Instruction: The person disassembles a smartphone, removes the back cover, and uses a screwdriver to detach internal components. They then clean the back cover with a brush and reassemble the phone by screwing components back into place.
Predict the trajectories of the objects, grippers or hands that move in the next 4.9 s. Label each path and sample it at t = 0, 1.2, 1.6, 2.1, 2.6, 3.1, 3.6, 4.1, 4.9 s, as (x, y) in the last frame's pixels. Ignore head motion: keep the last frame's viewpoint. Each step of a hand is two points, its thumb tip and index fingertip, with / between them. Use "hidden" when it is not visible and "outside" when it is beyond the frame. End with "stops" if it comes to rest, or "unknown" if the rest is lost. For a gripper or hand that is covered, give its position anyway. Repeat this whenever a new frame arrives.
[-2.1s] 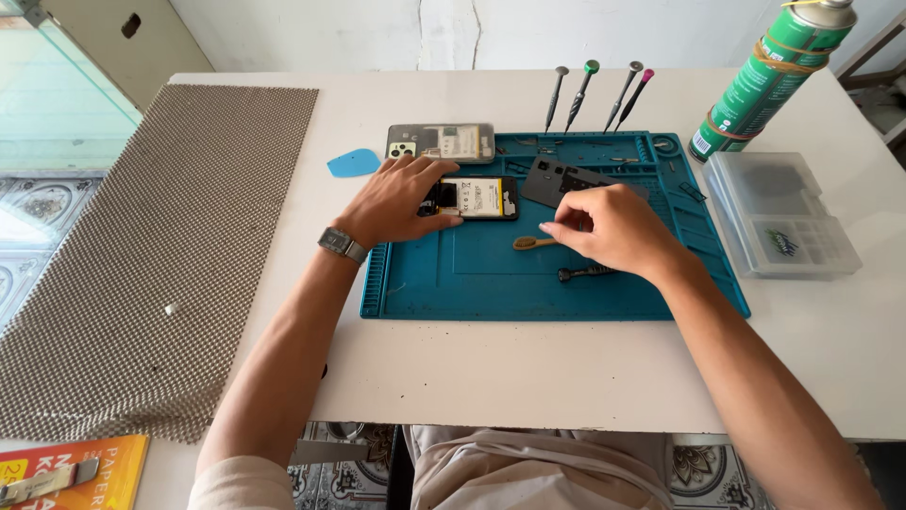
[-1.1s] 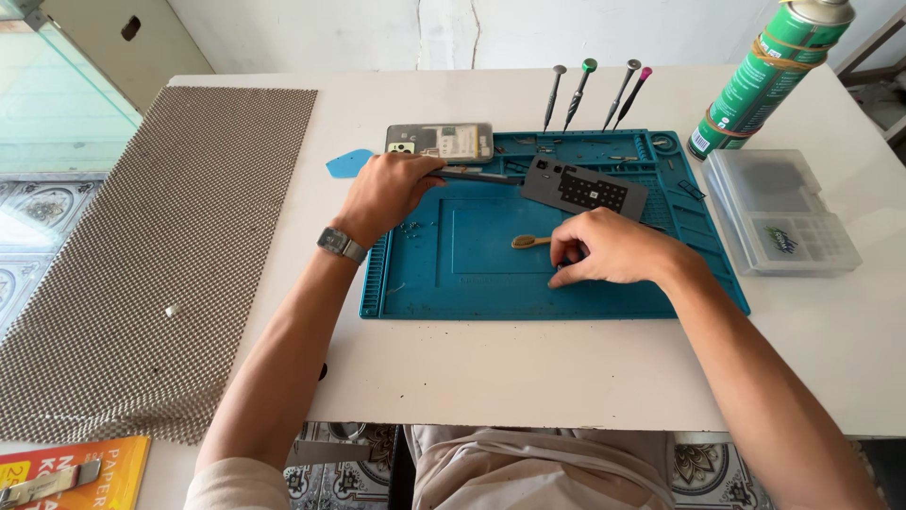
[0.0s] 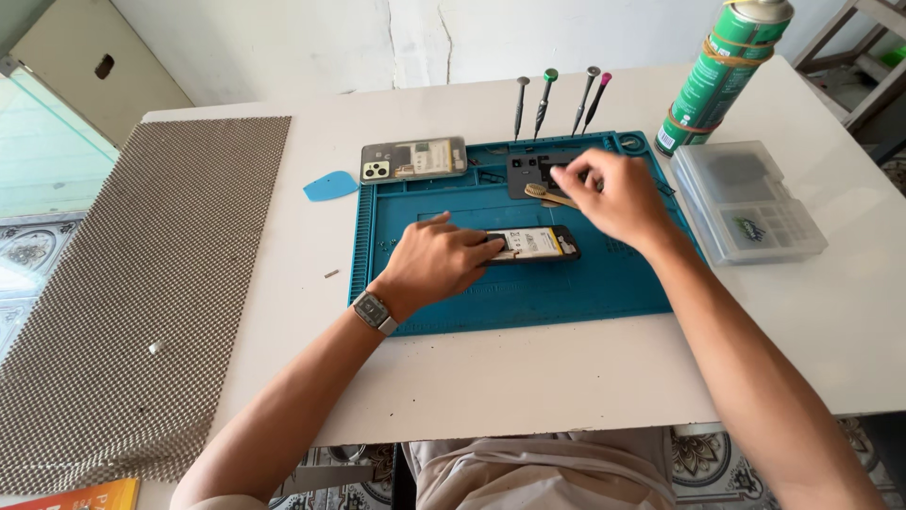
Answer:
dark precision screwdriver: (587, 174) (570, 171) (568, 220) (566, 206) (576, 167) (579, 171) (461, 173) (431, 190) (429, 193)
left hand: (487, 265)/(495, 244) (486, 290)/(480, 228) (461, 290)/(453, 232) (465, 284)/(451, 223) (368, 221)/(362, 218) (381, 213)/(364, 216) (392, 220)/(357, 220) (397, 244)/(354, 214) (401, 245)/(356, 216)
right hand: (555, 174)/(569, 181) (561, 192)/(571, 148) (554, 246)/(549, 216) (556, 225)/(547, 203) (562, 183)/(574, 147) (571, 197)/(584, 148) (456, 177)/(475, 138) (422, 195)/(445, 161) (422, 196)/(444, 161)

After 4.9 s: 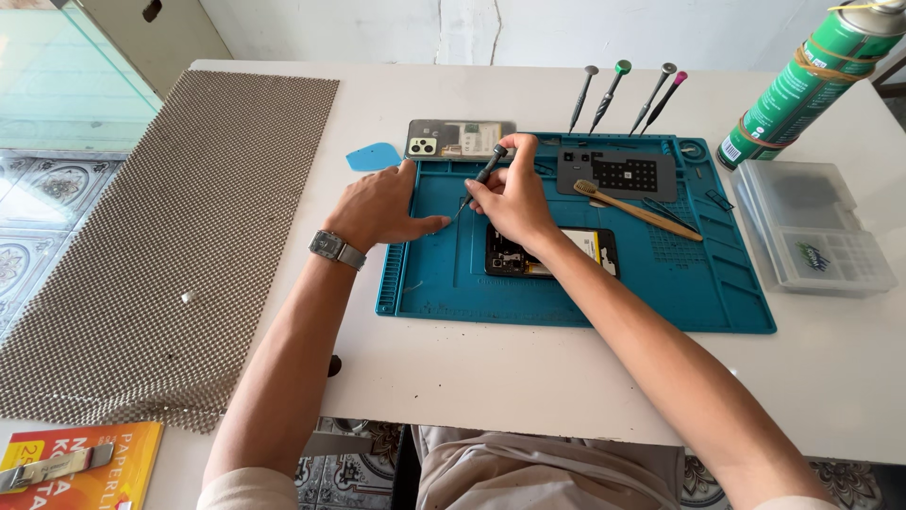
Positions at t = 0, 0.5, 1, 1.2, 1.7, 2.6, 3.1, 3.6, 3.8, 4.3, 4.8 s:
dark precision screwdriver: (481, 177) (635, 155) (639, 189) (637, 192) (630, 194) (626, 199) stops
left hand: (444, 226)/(401, 191) (452, 212)/(402, 192) (573, 328)/(579, 262) (575, 331)/(585, 265) stops
right hand: (472, 179)/(501, 146) (625, 169)/(670, 122) (628, 203)/(662, 157) (625, 208)/(659, 161) (619, 212)/(649, 165) (618, 212)/(646, 170) (614, 219)/(645, 175) (621, 214)/(643, 185) (629, 205)/(644, 185) (613, 214)/(636, 185) (616, 219)/(641, 191)

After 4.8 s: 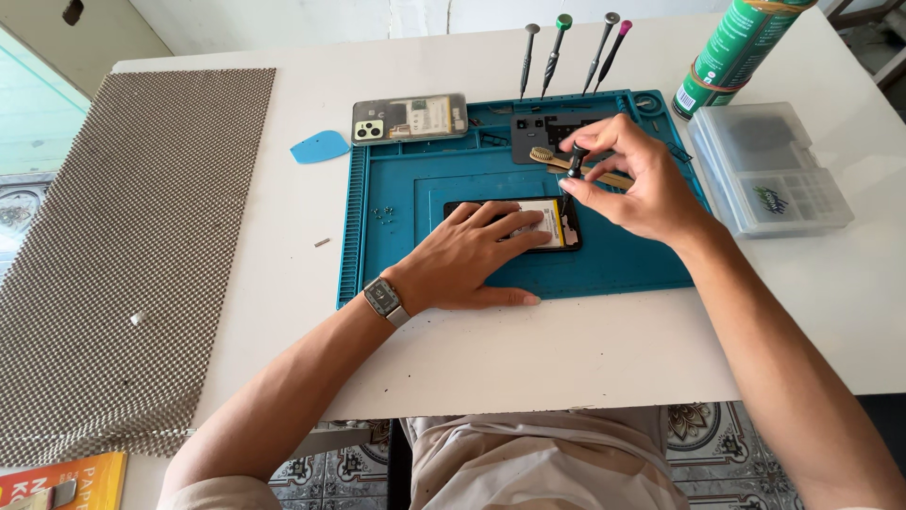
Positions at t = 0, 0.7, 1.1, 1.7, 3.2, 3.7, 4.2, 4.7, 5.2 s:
dark precision screwdriver: (573, 170) (574, 170) (574, 170) (569, 171) (584, 147) (578, 151) (578, 194) (568, 188) (567, 190)
right hand: (566, 186)/(587, 155) (570, 184)/(585, 155) (568, 184)/(586, 158) (566, 188)/(584, 157) (577, 161)/(577, 122) (572, 168)/(565, 133) (564, 203)/(543, 172) stops

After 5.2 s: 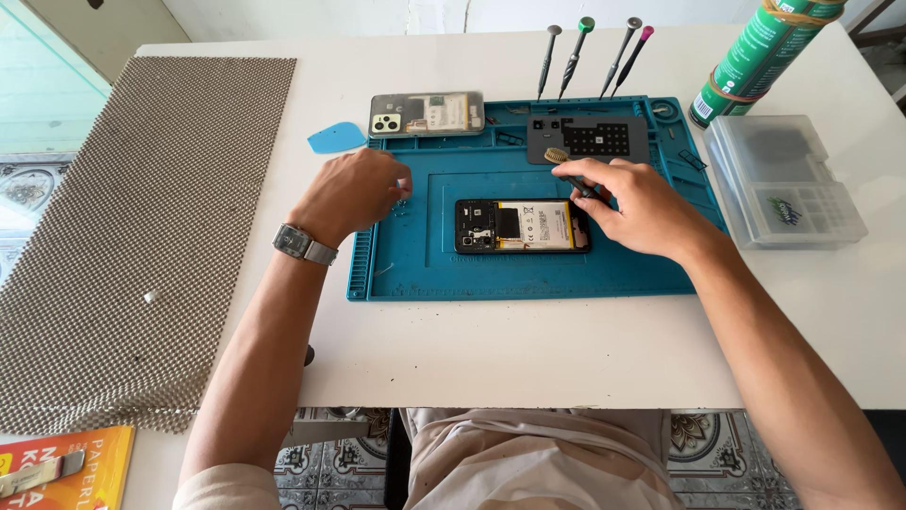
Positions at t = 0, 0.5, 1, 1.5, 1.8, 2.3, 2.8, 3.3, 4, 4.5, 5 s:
dark precision screwdriver: (585, 190) (585, 173) (577, 151) (430, 162) (429, 184) (418, 199) (429, 204) (442, 202) (460, 193) (434, 190) (425, 190)
bunch of tiny screws: (399, 208) (399, 208) (399, 208) (399, 208) (399, 208) (399, 208) (405, 218) (421, 222) (446, 218) (411, 209) (400, 203)
left hand: (400, 194)/(403, 193) (401, 195)/(403, 196) (390, 183)/(379, 186) (380, 181)/(377, 192) (367, 180)/(376, 190) (378, 176)/(372, 190) stops
right hand: (576, 204)/(557, 166) (576, 189)/(564, 150) (561, 170)/(578, 116) (420, 169)/(437, 161) (425, 191)/(434, 178) (419, 203)/(413, 193) (435, 207)/(423, 201) (449, 203)/(438, 199) (471, 190)/(459, 189) (444, 188)/(433, 184) (435, 187)/(426, 183)

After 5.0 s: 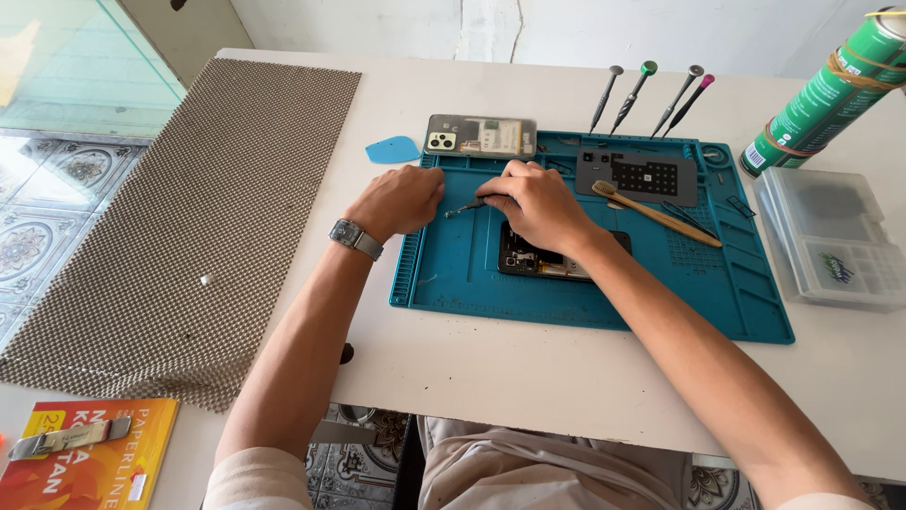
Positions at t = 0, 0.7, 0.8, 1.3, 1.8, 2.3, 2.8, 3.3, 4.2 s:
opened black smartphone with exposed battery: (562, 256) (562, 256) (562, 256) (562, 256) (549, 241) (554, 236) stops
dark precision screwdriver: (478, 204) (501, 192) (515, 192) (656, 205) (673, 207) (615, 256) (602, 266) (605, 264) (602, 242)
bunch of tiny screws: (450, 214) (474, 202) (484, 204) (616, 208) (628, 207) (577, 265) (558, 280) (561, 278) (548, 282)
left hand: (439, 186)/(426, 200) (443, 185)/(433, 195) (451, 181)/(442, 190) (552, 241)/(542, 202) (536, 273)/(549, 202) (542, 268)/(549, 210) (565, 295)/(555, 271) (556, 279)/(551, 275) (539, 262)/(536, 257)
right hand: (488, 203)/(480, 198) (508, 192)/(500, 185) (523, 189)/(516, 183) (662, 208)/(653, 196) (685, 212)/(672, 202) (627, 251)/(619, 248) (609, 263)/(601, 260) (612, 261)/(607, 258) (586, 257)/(588, 231)

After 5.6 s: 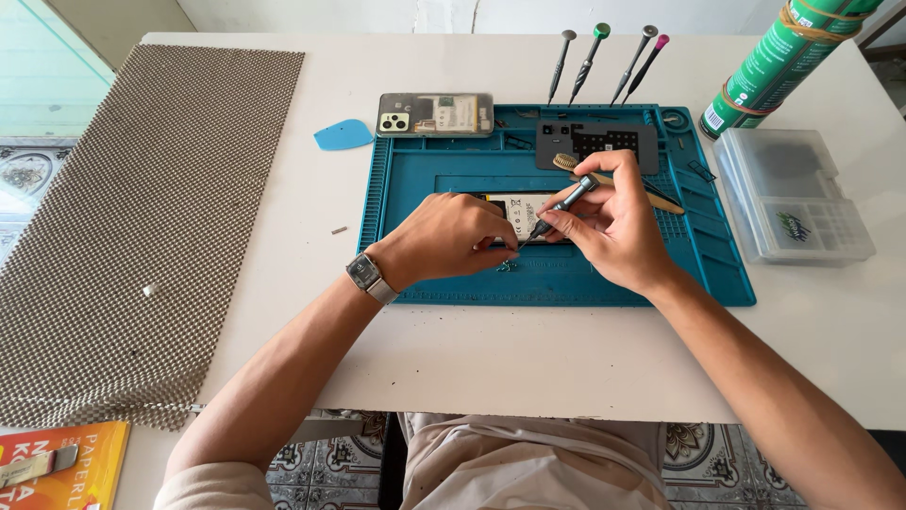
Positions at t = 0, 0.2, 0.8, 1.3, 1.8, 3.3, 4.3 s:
dark precision screwdriver: (561, 208) (561, 207) (562, 206) (562, 205) (563, 206) (593, 179) (584, 190)
left hand: (507, 255)/(505, 248) (509, 254)/(508, 246) (513, 251)/(507, 247) (514, 251)/(505, 247) (515, 252)/(501, 250) (521, 270)/(528, 231) (518, 269)/(523, 233)
right hand: (552, 212)/(581, 176) (553, 211)/(582, 175) (554, 210)/(584, 175) (553, 211)/(584, 176) (553, 211)/(584, 175) (577, 190)/(605, 152) (586, 199)/(596, 175)

